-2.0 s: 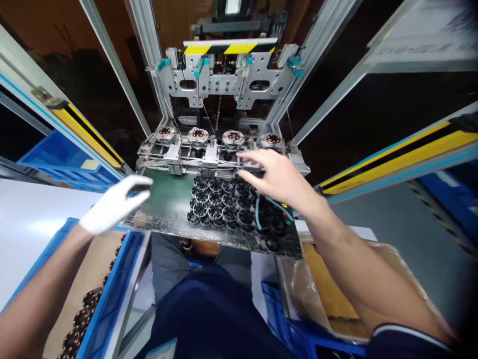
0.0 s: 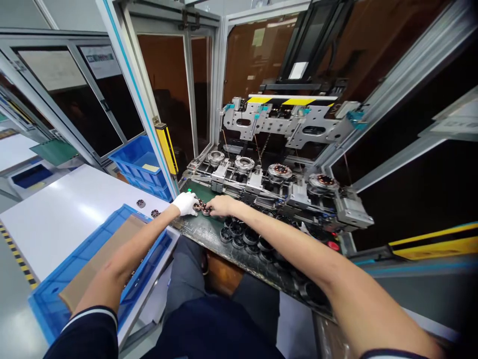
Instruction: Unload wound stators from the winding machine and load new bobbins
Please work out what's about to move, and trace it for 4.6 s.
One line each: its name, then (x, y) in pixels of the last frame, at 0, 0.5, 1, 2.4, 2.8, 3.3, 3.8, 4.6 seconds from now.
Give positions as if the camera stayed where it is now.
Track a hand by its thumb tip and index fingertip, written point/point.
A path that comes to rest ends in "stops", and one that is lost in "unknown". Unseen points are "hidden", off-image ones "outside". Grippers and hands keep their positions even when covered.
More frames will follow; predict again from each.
copper-wound stator: (199, 205) (198, 204) (198, 204) (198, 204) (198, 204) (196, 202) (193, 194) (193, 194)
copper-wound stator: (207, 209) (207, 208) (207, 208) (207, 208) (207, 208) (203, 206) (202, 198) (202, 198)
copper-wound stator: (280, 171) (280, 171) (290, 169) hidden (189, 217) (194, 210) (187, 202) (187, 201)
copper-wound stator: (324, 182) (324, 182) (324, 182) (308, 173) (201, 224) (202, 214) (196, 207) (196, 206)
left hand: (197, 212)/(196, 205) (274, 171)/(273, 162) (294, 171)/(291, 172) unknown
right hand: (209, 218)/(209, 210) (332, 181)/(340, 177) (338, 188)/(342, 188) (301, 187)/(306, 191) (198, 233)/(202, 227) (197, 218)/(202, 211) (195, 221)/(196, 207) (252, 237)/(253, 236)

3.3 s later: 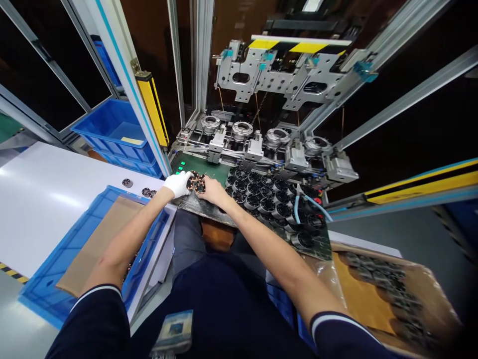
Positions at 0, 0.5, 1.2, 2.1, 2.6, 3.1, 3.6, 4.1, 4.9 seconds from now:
copper-wound stator: (191, 184) (183, 177) stops
unwound stator with black end caps: hidden hidden (237, 191) (221, 128) (226, 109) (222, 131) (290, 156) (270, 147) (211, 114)
unwound stator with black end caps: hidden hidden (260, 198) (265, 135) (275, 123) (266, 139) (321, 158) (312, 144) (248, 121)
left hand: (191, 190)/(191, 178) (183, 186)/(185, 170) (237, 196)/(233, 194) (225, 138)/(224, 122) (229, 122)/(228, 99) (229, 140)/(223, 126) (285, 181)/(280, 143) (265, 165)/(270, 134) (212, 123)/(208, 110)
right hand: (196, 193)/(199, 185) (195, 196)/(195, 182) (257, 204)/(257, 202) (251, 144)/(263, 131) (262, 131)/(273, 114) (251, 143)/(264, 134) (314, 176)/(317, 144) (305, 162)/(315, 132) (245, 131)/(244, 117)

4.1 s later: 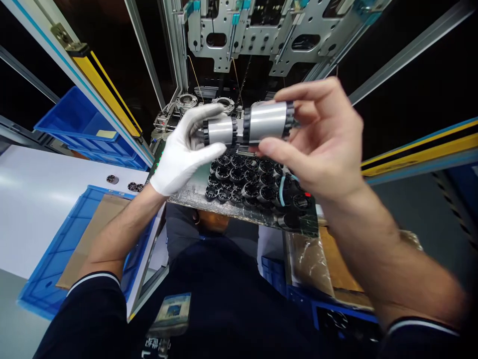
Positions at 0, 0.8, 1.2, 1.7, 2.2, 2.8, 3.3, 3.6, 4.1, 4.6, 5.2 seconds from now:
unwound stator with black end caps: (221, 131) (186, 93) (189, 96) (190, 101) (186, 98) stops
unwound stator with black end caps: (267, 122) (227, 97) (227, 100) (221, 103) stops
unwound stator with black end caps: hidden hidden hidden hidden hidden (213, 150) (231, 116) (233, 112) (234, 97) (238, 134) (243, 171)
unwound stator with black end caps: hidden hidden hidden hidden (241, 168) (266, 154) (297, 118) (300, 117) (313, 103) (301, 126) (318, 165)
left hand: (223, 152)/(225, 112) (188, 104)/(183, 88) (194, 99)/(190, 90) (194, 126)/(192, 94) (215, 161)/(214, 135) (222, 160)/(217, 146) (246, 127)/(239, 110) (244, 123)/(242, 104) (248, 118)/(248, 89) (255, 139)/(252, 117) (264, 179)/(265, 143)
right hand: (255, 147)/(272, 104) (224, 109)/(221, 92) (225, 110)/(222, 94) (217, 127)/(215, 102) (231, 164)/(232, 159) (255, 166)/(262, 153) (281, 127)/(295, 114) (284, 127)/(304, 112) (293, 119)/(310, 100) (289, 135)/(301, 115) (294, 190)/(323, 156)

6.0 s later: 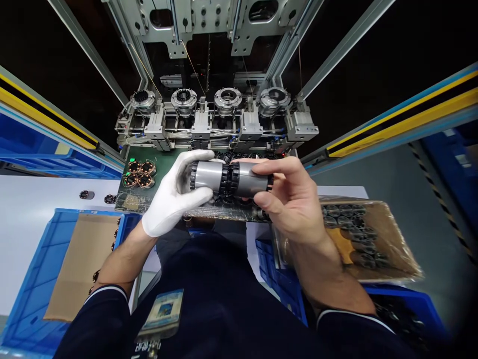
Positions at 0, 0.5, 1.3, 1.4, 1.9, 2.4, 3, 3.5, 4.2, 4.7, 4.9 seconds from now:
blue-handled wire cutters: (262, 171) (262, 171) (262, 171) (262, 171) (262, 171) (262, 171) (262, 171) (262, 173) (187, 222) (141, 201) (138, 198)
unwound stator with black end caps: (209, 177) (241, 157) (235, 84) (234, 85) (235, 99) (225, 99) stops
unwound stator with black end caps: (251, 179) (275, 161) (286, 84) (285, 85) (272, 100) stops
left hand: (217, 194)/(212, 155) (246, 176)/(241, 141) (237, 106)/(231, 76) (236, 107)/(229, 76) (225, 122)/(238, 82) (165, 106)/(151, 81) (185, 116)/(187, 93) (152, 224)/(159, 216) (179, 227)/(180, 228) (133, 204)/(128, 205) (130, 202)/(123, 198)
right hand: (248, 201)/(255, 172) (277, 171)/(272, 145) (281, 100)/(284, 78) (285, 96)/(282, 79) (271, 109)/(272, 86) (268, 122)/(271, 85) (217, 111)/(220, 94) (266, 173)/(272, 170) (186, 231)/(185, 223) (215, 251)/(209, 242) (265, 227)/(265, 217)

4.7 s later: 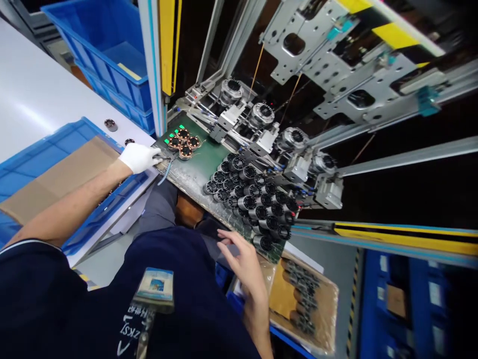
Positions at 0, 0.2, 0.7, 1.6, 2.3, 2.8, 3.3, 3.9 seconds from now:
bunch of steel stator cores: hidden hidden hidden hidden hidden (312, 283) (320, 304) (225, 312)
left hand: (161, 160)/(154, 157) (161, 156)/(155, 148) (192, 225)/(194, 226) (208, 309)/(208, 310) (321, 309)/(324, 301) (306, 287)/(312, 283) (322, 316)/(326, 307) (245, 315)/(242, 305)
right hand: (220, 243)/(217, 233) (268, 249)/(268, 241) (272, 236)/(281, 234) (289, 336)/(302, 353) outside outside outside outside

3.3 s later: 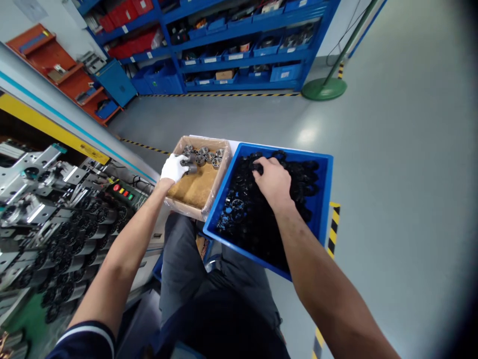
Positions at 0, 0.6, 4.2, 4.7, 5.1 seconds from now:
bunch of steel stator cores: (188, 166) (177, 296) hidden hidden (153, 267)
handful of black plastic end caps: (258, 169) (239, 185) (167, 298) (158, 301) (169, 284)
left hand: (195, 165)/(191, 160) (168, 274)/(186, 256) unknown
right hand: (255, 172)/(253, 166) (228, 189)/(237, 187) (163, 297)/(158, 275) (156, 292)/(156, 267) unknown

